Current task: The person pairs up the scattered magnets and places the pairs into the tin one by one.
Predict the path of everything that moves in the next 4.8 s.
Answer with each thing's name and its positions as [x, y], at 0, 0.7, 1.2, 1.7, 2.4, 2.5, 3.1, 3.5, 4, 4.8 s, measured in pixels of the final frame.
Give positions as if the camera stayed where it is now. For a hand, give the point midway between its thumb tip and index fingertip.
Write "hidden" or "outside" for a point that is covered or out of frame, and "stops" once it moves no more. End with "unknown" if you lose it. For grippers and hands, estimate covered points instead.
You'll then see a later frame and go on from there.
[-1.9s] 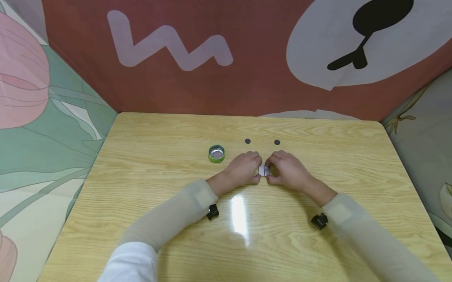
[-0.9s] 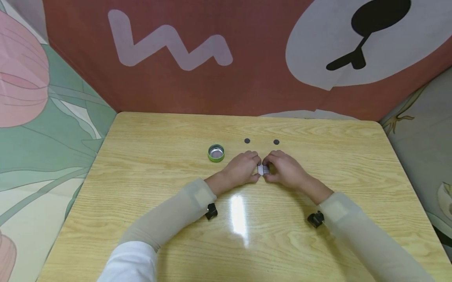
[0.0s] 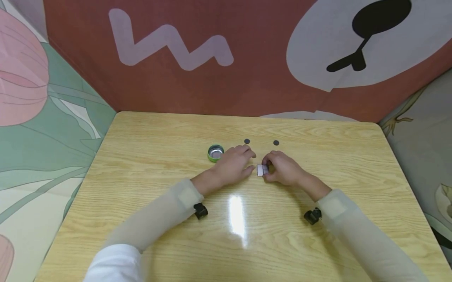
left hand: [257, 162] [235, 144] [222, 144] [218, 144] stops

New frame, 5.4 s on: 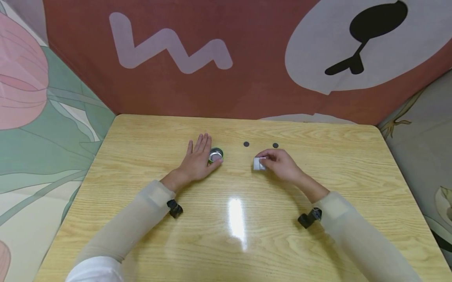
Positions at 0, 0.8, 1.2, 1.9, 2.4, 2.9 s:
silver rectangular magnet: [256, 164] [246, 156] [239, 151] [230, 149] [223, 149] [217, 151]
silver rectangular magnet: [262, 164] [252, 156] [245, 152] [235, 150] [229, 150] [222, 152]
right hand: [260, 160] [250, 151] [242, 147] [233, 143] [226, 143] [219, 145]

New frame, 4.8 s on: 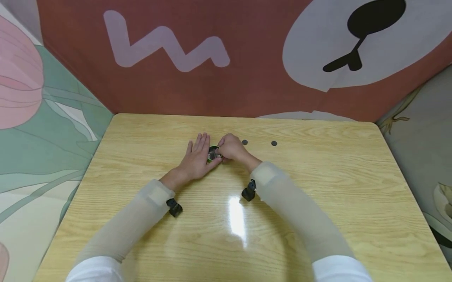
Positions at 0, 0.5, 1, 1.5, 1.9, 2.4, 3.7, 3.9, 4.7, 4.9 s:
right hand: [219, 151] [220, 152] [220, 151] [219, 150] [219, 147] [223, 139] [243, 137] [248, 137] [262, 136] [265, 136]

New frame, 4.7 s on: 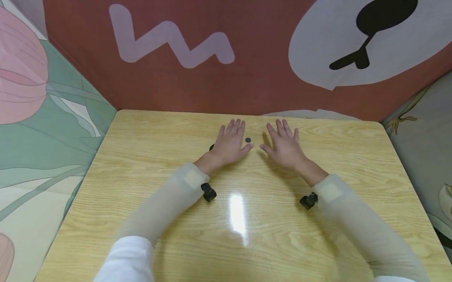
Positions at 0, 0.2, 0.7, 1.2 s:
right hand: [267, 134] [269, 134] [276, 134] [279, 139]

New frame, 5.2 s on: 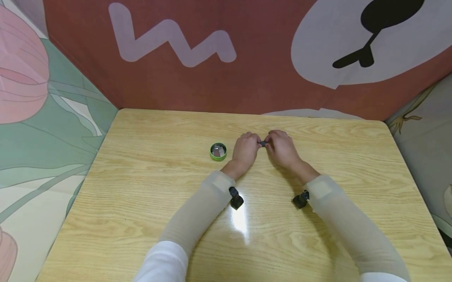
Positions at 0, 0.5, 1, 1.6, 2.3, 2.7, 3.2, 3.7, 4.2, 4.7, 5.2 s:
left hand: [263, 144] [263, 145] [263, 145] [263, 146] [262, 143] [262, 140] [263, 137] [255, 136] [240, 138] [222, 140] unknown

